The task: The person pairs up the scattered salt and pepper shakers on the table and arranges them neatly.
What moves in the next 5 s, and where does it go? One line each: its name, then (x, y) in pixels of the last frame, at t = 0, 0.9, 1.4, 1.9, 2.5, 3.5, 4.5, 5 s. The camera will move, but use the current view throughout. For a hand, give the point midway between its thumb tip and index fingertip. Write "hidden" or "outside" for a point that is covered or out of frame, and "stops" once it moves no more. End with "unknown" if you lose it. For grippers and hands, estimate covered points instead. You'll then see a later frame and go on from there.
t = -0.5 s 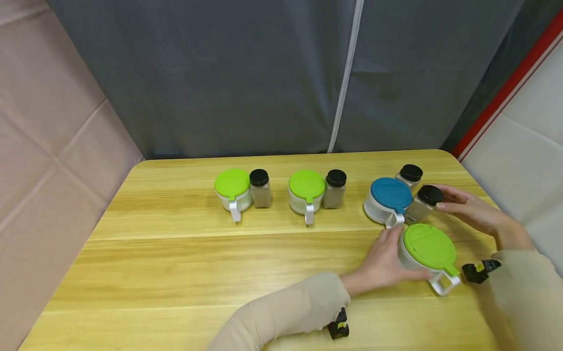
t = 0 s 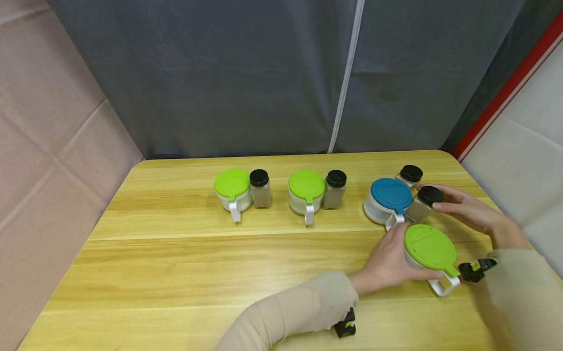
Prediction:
white seasoning pot with green lid: (426, 254) (426, 259) (423, 266) (414, 277) (397, 282) (356, 281) (315, 276) (294, 270)
glass shaker with black cap: (424, 205) (424, 206) (425, 206) (431, 210) (439, 220) (438, 235) (400, 254) (380, 255)
left hand: (432, 252) (430, 256) (427, 261) (417, 272) (399, 279) (356, 279) (315, 275) (293, 268)
right hand: (432, 197) (432, 196) (433, 196) (441, 199) (452, 206) (450, 222) (410, 244) (389, 244)

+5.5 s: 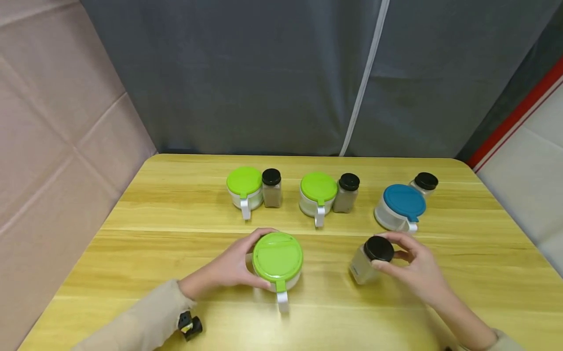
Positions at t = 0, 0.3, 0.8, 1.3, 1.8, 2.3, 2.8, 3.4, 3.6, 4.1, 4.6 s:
white seasoning pot with green lid: (278, 262) (265, 260) (246, 253) (234, 246) (234, 242) (235, 241) (232, 238) stops
glass shaker with black cap: (371, 259) (360, 257) (335, 251) (310, 248) (282, 242) (268, 239) stops
left hand: (275, 261) (262, 257) (241, 250) (229, 240) (229, 237) (229, 234) (227, 232) (224, 229) (220, 223) (219, 208) (255, 237)
right hand: (377, 250) (366, 247) (339, 242) (310, 240) (279, 235) (264, 231) (258, 233) (258, 231) (263, 230) (299, 238) (332, 247)

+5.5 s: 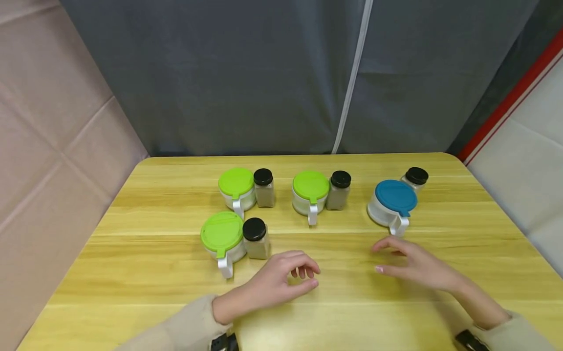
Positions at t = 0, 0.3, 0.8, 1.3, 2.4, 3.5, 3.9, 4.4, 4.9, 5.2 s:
left hand: (318, 281) (327, 283) (341, 280) (356, 265) (367, 227) (379, 203) (381, 203) (386, 198) (390, 195) (392, 195)
right hand: (374, 260) (391, 262) (413, 251) (433, 236) (439, 216) (433, 183) (428, 181) (425, 179) (421, 179) (419, 177)

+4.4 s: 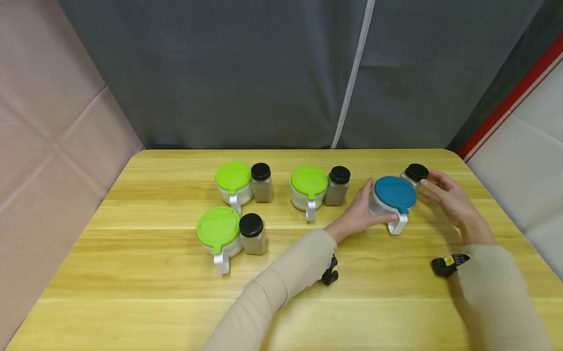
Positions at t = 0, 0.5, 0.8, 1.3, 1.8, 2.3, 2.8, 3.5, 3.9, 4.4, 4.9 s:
white seasoning pot with blue lid: (391, 200) (392, 199) (393, 199) (395, 201) (395, 204) (393, 208) (396, 217) (388, 233) (377, 241) (363, 250) (345, 257)
glass shaker with black cap: (412, 180) (411, 180) (411, 180) (412, 180) (411, 181) (412, 182) (417, 187) (417, 196) (412, 205) (401, 214) (391, 228)
left hand: (385, 195) (390, 192) (391, 192) (395, 192) (397, 197) (395, 201) (398, 210) (389, 226) (378, 235) (363, 244) (345, 252)
right hand: (426, 176) (422, 177) (419, 174) (419, 174) (420, 174) (423, 173) (428, 177) (428, 187) (424, 195) (413, 204) (399, 219)

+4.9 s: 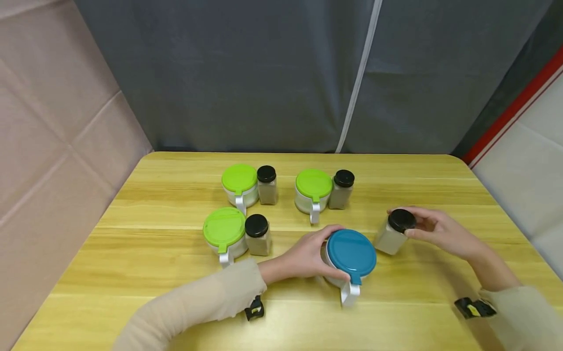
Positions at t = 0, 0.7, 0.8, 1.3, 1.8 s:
white seasoning pot with blue lid: (348, 258) (329, 252) (327, 252) (321, 248) (320, 246)
glass shaker with black cap: (394, 231) (376, 244) (374, 245) (364, 247) (356, 242)
left hand: (348, 254) (328, 247) (326, 247) (320, 245) (318, 241)
right hand: (402, 222) (383, 236) (380, 237) (369, 239) (358, 235)

